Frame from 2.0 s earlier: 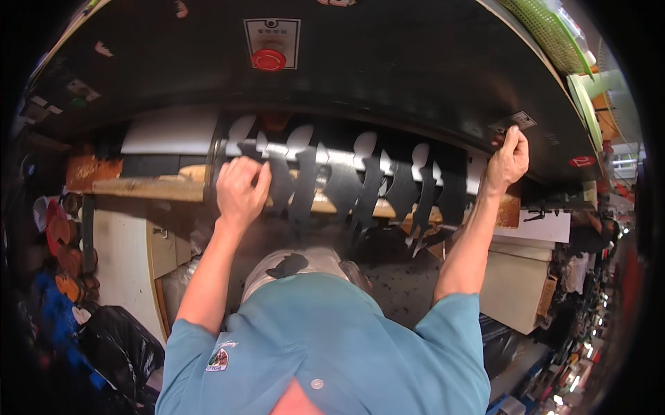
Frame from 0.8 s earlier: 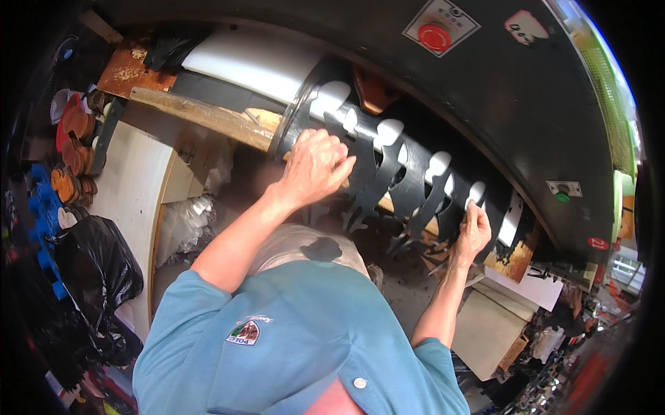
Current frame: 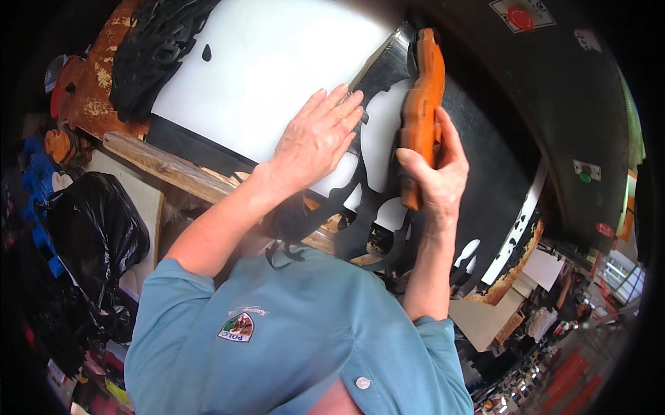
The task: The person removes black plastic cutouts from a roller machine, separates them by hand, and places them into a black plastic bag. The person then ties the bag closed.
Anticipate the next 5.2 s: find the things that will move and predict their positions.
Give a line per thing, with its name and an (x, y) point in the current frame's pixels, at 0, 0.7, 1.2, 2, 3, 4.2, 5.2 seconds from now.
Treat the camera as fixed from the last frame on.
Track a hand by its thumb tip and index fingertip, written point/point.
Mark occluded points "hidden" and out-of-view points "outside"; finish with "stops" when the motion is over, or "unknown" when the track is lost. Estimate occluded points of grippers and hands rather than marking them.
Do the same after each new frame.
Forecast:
orange cutting die: (422, 116) (448, 127) (443, 133) (440, 131) (407, 145) (407, 145) (381, 244)
large black plastic sheet: (442, 156) (442, 164) (424, 180) (429, 177) (428, 234) (385, 257) (343, 277)
sliding tray with white cutting board: (338, 114) (338, 114) (338, 114) (338, 114) (363, 162) (351, 173) (303, 212)
black perforated cutout: hidden (405, 115) (391, 129) (395, 130) hidden hidden (283, 237)
left hand: (345, 134)/(355, 110) (371, 155)/(370, 138) (367, 151)/(378, 126) (369, 155)/(374, 134) (354, 205)/(348, 211) (332, 235)/(322, 240) (312, 258)/(318, 243)
right hand: (401, 148)/(432, 110) (481, 180)/(471, 140) (425, 181)/(460, 153) (420, 184)/(453, 153) (550, 262)/(546, 259) (432, 276)/(435, 274) (341, 301)/(372, 260)

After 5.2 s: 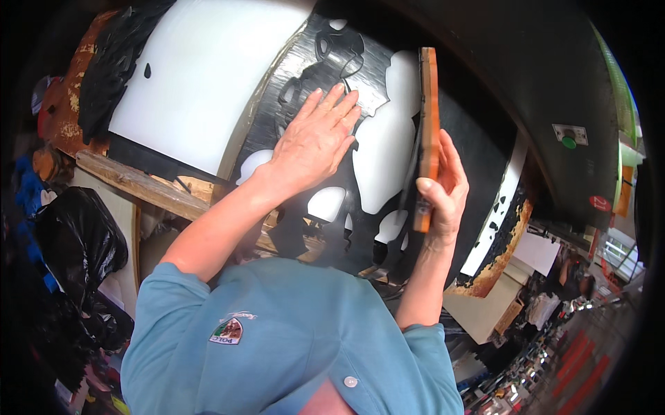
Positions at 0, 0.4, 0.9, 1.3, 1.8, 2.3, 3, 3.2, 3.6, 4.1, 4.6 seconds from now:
orange cutting die: (426, 138) (423, 132) (463, 151) (468, 162) (440, 144) (433, 143) (425, 176) stops
large black plastic sheet: (400, 156) (380, 163) (387, 153) (386, 157) (380, 164) (384, 170) (381, 195) (387, 188) (390, 190) (392, 207) (375, 229)
sliding tray with white cutting board: (312, 124) (312, 124) (312, 124) (312, 124) (312, 124) (312, 124) (331, 159) (338, 146) (348, 149) (354, 161) (335, 191)
black perforated cutout: hidden (392, 143) (385, 125) (381, 141) (377, 138) (377, 140) (364, 177) stops
left hand: (351, 137)/(362, 107) (372, 166)/(355, 169) (347, 158)/(349, 148) (360, 163)/(379, 127) (361, 157)/(371, 126) (362, 159)/(370, 132) (338, 230)/(336, 236) (352, 193)/(346, 199) (382, 202)/(379, 200) (381, 214)/(377, 210) (344, 268)/(341, 269)
right hand: (410, 177)/(433, 129) (430, 176)/(442, 130) (480, 198)/(472, 154) (454, 200)/(480, 168) (412, 190)/(454, 158) (414, 188)/(451, 158) (503, 224)/(504, 220) (532, 219)/(531, 219) (450, 222)/(450, 223) (448, 237)/(449, 236) (439, 276)/(442, 272)

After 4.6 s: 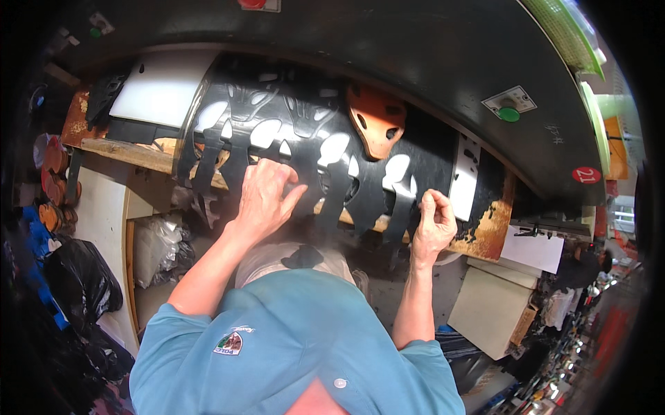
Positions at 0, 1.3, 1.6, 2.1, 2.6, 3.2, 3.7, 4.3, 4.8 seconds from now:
orange cutting die: (375, 117) (398, 106) (402, 106) (428, 114) (436, 131) (420, 121) (417, 121) (421, 137) (417, 148)
large black plastic sheet: (324, 135) (337, 111) (339, 113) (333, 114) (334, 121) (336, 124) (344, 125) (356, 127) (338, 149)
sliding tray with white cutting board: (291, 130) (308, 115) (308, 115) (308, 115) (308, 115) (308, 115) (308, 115) (308, 115) (317, 153)
black perforated cutout: hidden hidden (388, 133) (367, 123) (369, 125) (363, 130) (358, 132) (351, 135) (351, 135)
left hand: (300, 188)/(293, 181) (391, 146)/(390, 128) (381, 142)/(378, 139) (343, 144)/(335, 146) (369, 140)/(376, 107) (381, 123)/(384, 95) unknown
right hand: (422, 192)/(426, 187) (401, 114)/(407, 98) (406, 113)/(409, 98) (439, 130)/(429, 111) (424, 152)/(444, 128) (403, 156)/(430, 121) (405, 156)/(428, 123) (410, 172)/(443, 153) (411, 169)/(442, 154)

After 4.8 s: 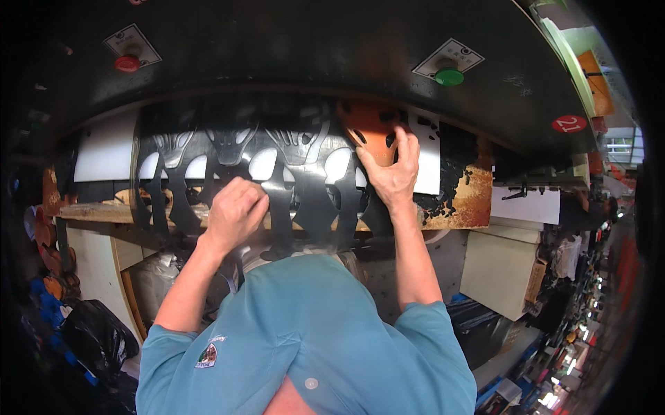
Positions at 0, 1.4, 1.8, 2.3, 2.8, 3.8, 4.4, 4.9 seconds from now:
orange cutting die: (372, 124) hidden (367, 130) (367, 130) (367, 130) (380, 109) (488, 112) (425, 129)
large black plastic sheet: (275, 150) (236, 195) (263, 149) (264, 135) (249, 126) (273, 122) (276, 129) (279, 125)
sliding tray with white cutting board: (268, 156) (233, 167) (260, 149) stops
black perforated cutout: hidden hidden hidden hidden hidden (369, 127) (345, 127) (345, 127)
left hand: (266, 196)/(261, 197) (241, 209)/(225, 211) (271, 201)/(259, 203) (265, 223)/(256, 221) (278, 169)/(281, 161) (360, 145)/(352, 143) (333, 151)/(329, 132) (334, 148)/(331, 135)
right hand: (364, 151)/(397, 127) (380, 209)/(387, 205) (402, 186)/(403, 180) (430, 126)/(436, 123) (380, 131)/(395, 118) (387, 124)/(388, 97) (524, 161)/(488, 105) (449, 128)/(418, 122)

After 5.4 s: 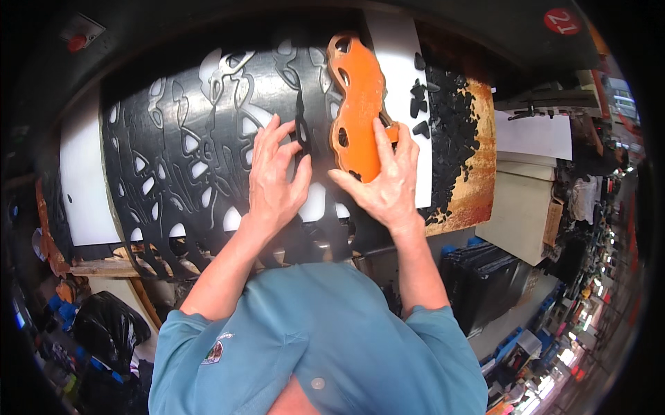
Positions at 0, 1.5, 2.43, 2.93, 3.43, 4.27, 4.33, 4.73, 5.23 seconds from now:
orange cutting die: (359, 106) (367, 105) (407, 140) stops
large black plastic sheet: (234, 156) (236, 153) (194, 187) (173, 199) (134, 217) stops
black perforated cutout: (133, 174) (133, 174) (133, 174) (133, 174) (137, 186) (143, 190) (141, 192) (135, 197) (135, 204)
left hand: (302, 160)/(298, 147) (295, 155)/(292, 146) (197, 197)/(190, 182) (135, 242)/(124, 231) (142, 232)/(144, 219) (129, 219)/(141, 207) (131, 220)/(141, 207) (142, 220)/(148, 225) (133, 223)/(147, 222)
right hand: (343, 172)/(380, 119) (354, 178)/(387, 117) (298, 207)/(295, 176) (169, 259)/(144, 226) (145, 219)/(147, 211) (142, 190)/(144, 189) (141, 193)/(144, 191) (141, 207)/(143, 202) (142, 195)/(146, 194)

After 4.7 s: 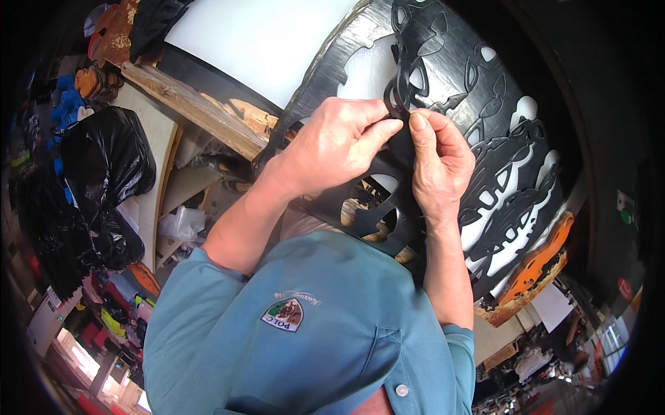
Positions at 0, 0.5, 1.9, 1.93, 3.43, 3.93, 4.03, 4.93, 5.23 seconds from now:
black perforated cutout: (407, 99) (402, 104) (551, 189) (540, 189) (528, 227) stops
black perforated cutout: (473, 112) (473, 112) (473, 112) (473, 112) (460, 156) (469, 164) (464, 154) (447, 158) (445, 155)
left hand: (393, 127)/(380, 131) (372, 112)/(379, 127) (252, 55)/(241, 32) (269, 71)/(265, 44) (461, 210)/(452, 189) (397, 107)/(404, 132) (387, 104)/(399, 108) (441, 193)/(436, 194) (441, 198)/(438, 190)
right hand: (413, 119)/(408, 113) (425, 113)/(415, 110) (535, 214)/(537, 205) (516, 208)/(520, 198) (478, 204)/(465, 184) (506, 196)/(485, 182) (502, 195)/(482, 180) (467, 194)/(455, 182) (464, 192)/(452, 182)

